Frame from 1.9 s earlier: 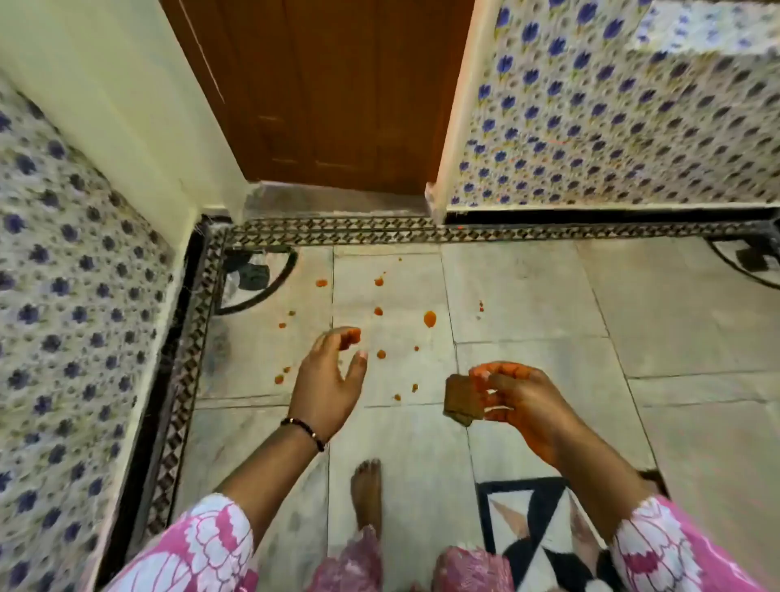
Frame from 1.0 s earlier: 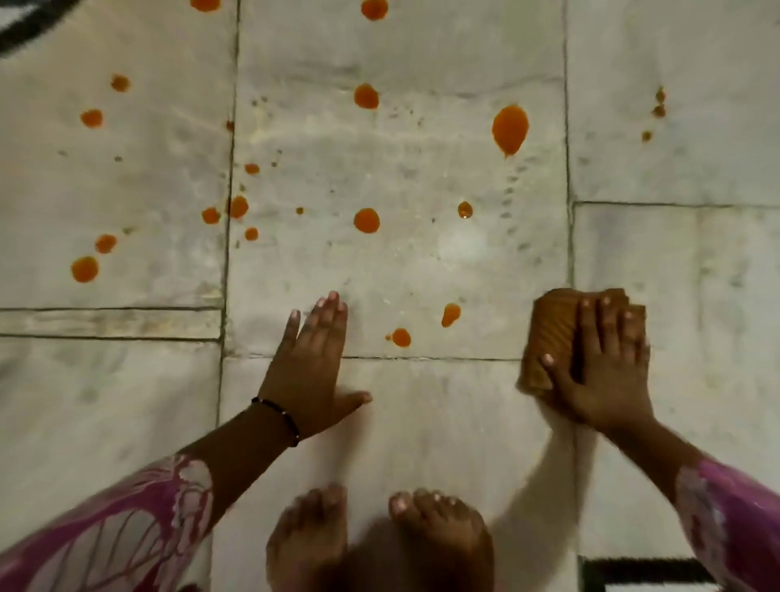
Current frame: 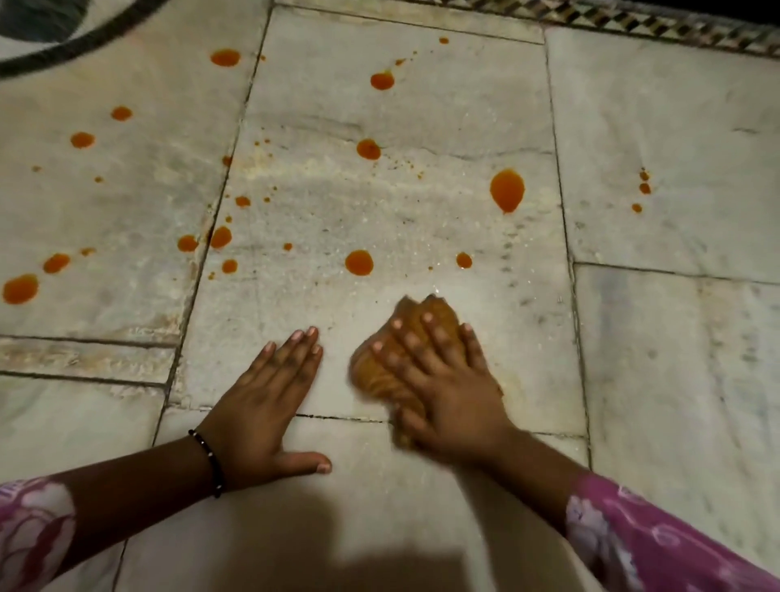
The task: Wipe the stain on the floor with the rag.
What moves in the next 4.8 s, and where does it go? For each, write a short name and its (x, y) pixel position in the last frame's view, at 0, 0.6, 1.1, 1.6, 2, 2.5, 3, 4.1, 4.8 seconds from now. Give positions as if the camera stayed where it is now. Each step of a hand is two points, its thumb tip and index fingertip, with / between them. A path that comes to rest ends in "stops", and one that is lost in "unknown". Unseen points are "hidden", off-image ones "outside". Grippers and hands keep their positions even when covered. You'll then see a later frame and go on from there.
brown rag: (414, 364) (432, 334) (456, 328) (473, 317) (387, 417) (409, 341) (441, 349) (386, 285) (454, 230)
left hand: (337, 460)/(319, 349) (331, 457)/(318, 351) (329, 454)/(316, 351) (328, 456)/(317, 352) (311, 433)/(293, 320) (332, 417)/(310, 309) (340, 393)/(315, 300) (341, 391)/(314, 302) (388, 340)/(380, 249)
right hand: (398, 401)/(387, 337) (409, 373)/(399, 308) (439, 367)/(428, 303) (455, 352)/(446, 288) (392, 475)/(339, 424) (377, 372)/(377, 310) (425, 387)/(412, 328) (366, 318)/(353, 263) (433, 247)/(438, 198)

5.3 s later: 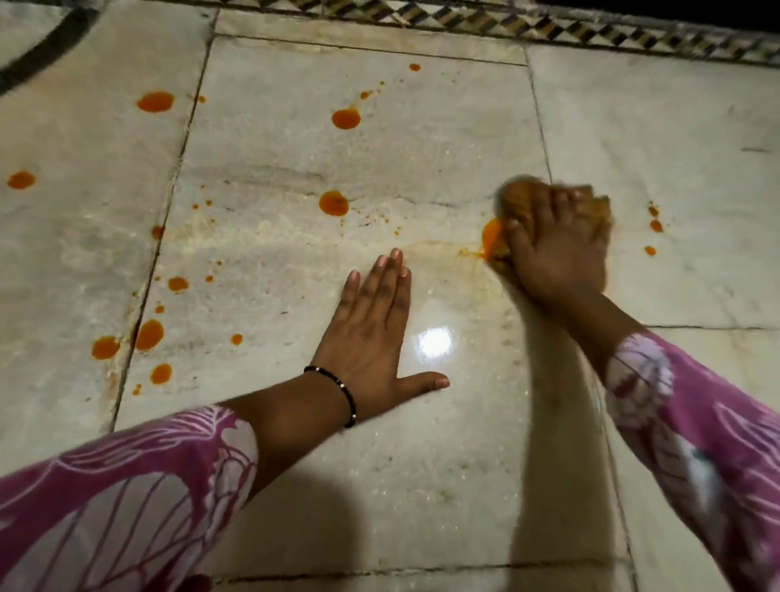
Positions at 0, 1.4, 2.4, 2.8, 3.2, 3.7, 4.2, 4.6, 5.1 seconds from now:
brown rag: (555, 226) (491, 332) (576, 272) (706, 255) (659, 279) (597, 262) (545, 242) (548, 185) (613, 189)
left hand: (452, 369)/(403, 261) (451, 370)/(398, 257) (499, 299)/(471, 224) (498, 299)/(468, 228) (498, 298)/(468, 228) (497, 298)/(468, 228) (499, 297)/(463, 223) stops
right hand: (516, 223)/(541, 183) (472, 375)/(448, 318) (543, 289)/(551, 238) (673, 239)/(699, 212) (630, 286)/(635, 242) (573, 282)/(570, 234) (523, 264)/(508, 220) (516, 190)/(522, 151) (577, 179)/(594, 148)

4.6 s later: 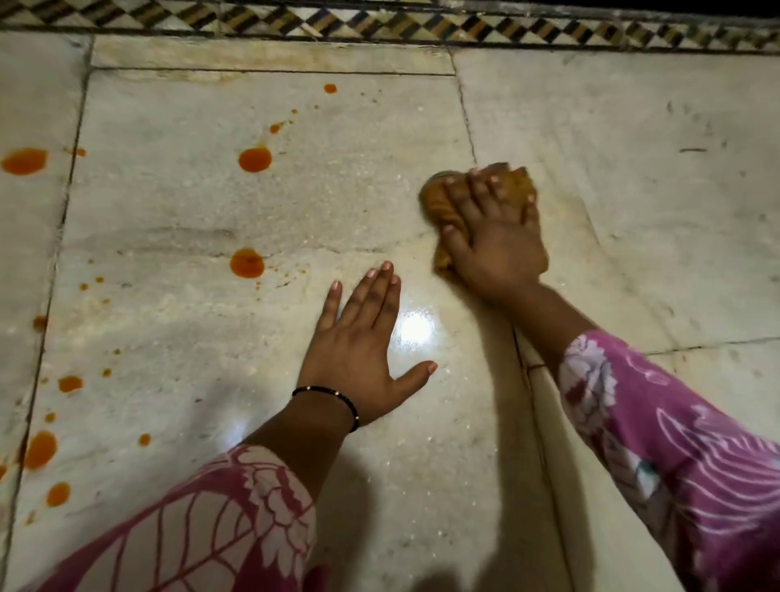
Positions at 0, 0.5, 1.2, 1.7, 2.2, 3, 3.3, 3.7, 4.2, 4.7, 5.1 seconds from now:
brown rag: (481, 217) (550, 214) (416, 266) (249, 446) (47, 481) (190, 469) (10, 441) (127, 372) (162, 428) (147, 548) (17, 438)
left hand: (433, 355)/(393, 272) (432, 354)/(392, 272) (376, 384)/(338, 287) outside outside outside outside outside outside outside outside
right hand: (447, 227)/(453, 179) (512, 206)/(530, 168) (389, 293)/(375, 237) (261, 496)/(204, 455) (21, 539)/outside (157, 506)/(167, 413) outside (73, 401)/(79, 325) (128, 468)/(129, 384) outside/(121, 509) outside

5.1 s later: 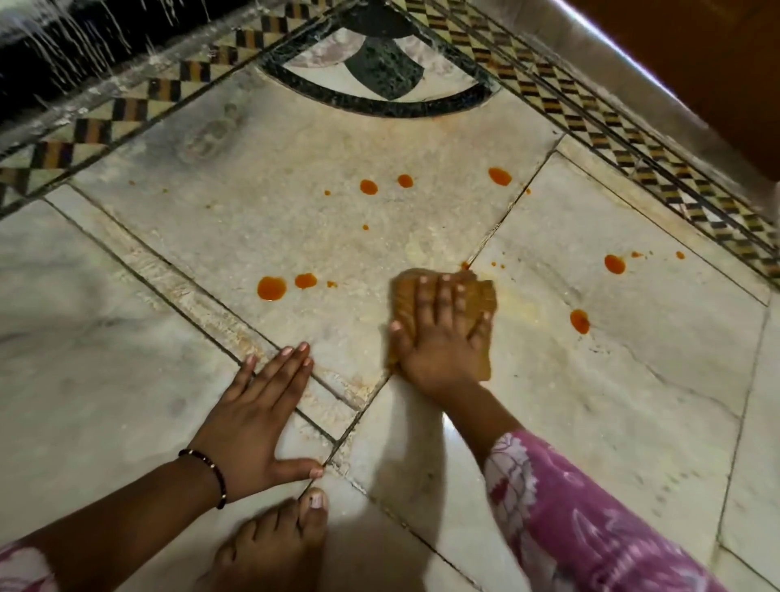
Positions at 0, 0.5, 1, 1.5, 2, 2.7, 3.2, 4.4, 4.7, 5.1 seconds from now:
brown rag: (444, 322) (508, 382) (410, 418) (365, 250) (319, 274) (389, 302) (408, 405) (520, 374) (422, 410) (502, 347)
left hand: (327, 464)/(306, 363) (328, 464)/(307, 364) (266, 414)/(209, 318) (250, 433)/(197, 332) (252, 433)/(202, 335) (326, 432)/(304, 329) (326, 433)/(305, 335) (321, 418)/(305, 345) (364, 381)/(355, 315) (376, 332)/(358, 272)
right hand: (398, 320)/(428, 276) (469, 373)/(501, 333) (368, 439)/(377, 384) (329, 251)/(336, 212) (282, 282)/(285, 236) (350, 301)/(363, 256) (364, 411)/(394, 353) (484, 366)/(507, 323) (383, 404)/(399, 365) (552, 349)/(536, 332)

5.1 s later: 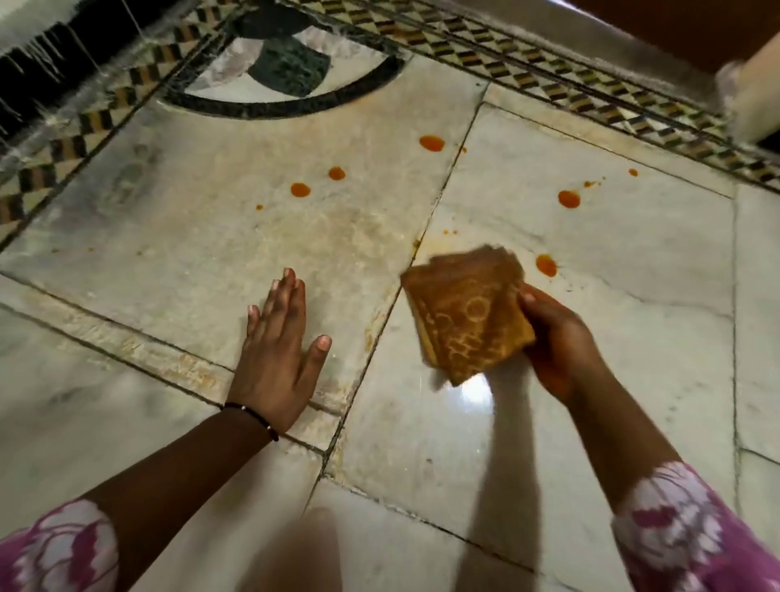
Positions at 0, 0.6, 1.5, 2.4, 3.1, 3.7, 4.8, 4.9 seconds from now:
brown rag: (469, 312) (522, 378) (570, 269) (485, 209) (493, 265) (568, 239) (573, 194) (540, 209)
left hand: (328, 333)/(298, 277) (407, 298)/(385, 241) (408, 300)/(379, 240) (401, 310)/(375, 253) (406, 298)/(381, 241) (476, 242)/(474, 188) (470, 249)/(470, 195) (471, 248)/(471, 195)
right hand: (516, 300)/(499, 288) (482, 388)/(493, 339) (531, 249)/(548, 229) (460, 203)/(465, 182) (454, 267)/(464, 235) (532, 228)/(550, 204) (538, 176)/(554, 157) (503, 201)/(512, 177)

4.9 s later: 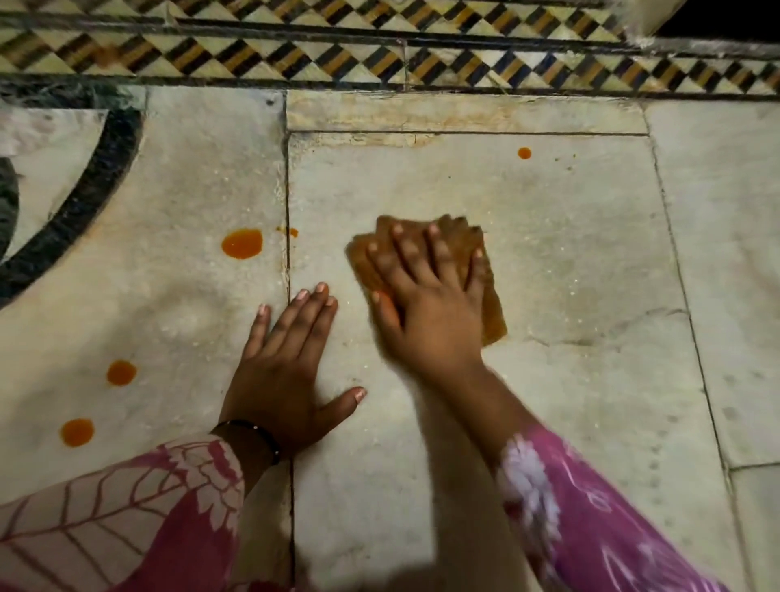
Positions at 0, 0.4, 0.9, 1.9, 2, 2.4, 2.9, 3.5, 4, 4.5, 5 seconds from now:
brown rag: (429, 283) (519, 242) (594, 276) (456, 260) (525, 279) (439, 233) (508, 195) (436, 227) outside (307, 449) (124, 486)
left hand: (363, 387)/(333, 299) (364, 385)/(332, 301) (365, 385)/(334, 299) (366, 387)/(332, 299) (367, 386)/(333, 300) (367, 384)/(334, 298) (364, 385)/(331, 298) (361, 389)/(326, 299) outside outside outside
right hand: (378, 294)/(377, 246) (473, 221)/(485, 185) (554, 259)/(554, 225) (421, 271)/(398, 235) (488, 287)/(470, 251) (395, 248)/(383, 209) (457, 186)/(472, 147) (383, 222)/(385, 179) outside (247, 478)/(243, 413) (78, 539)/(48, 486)

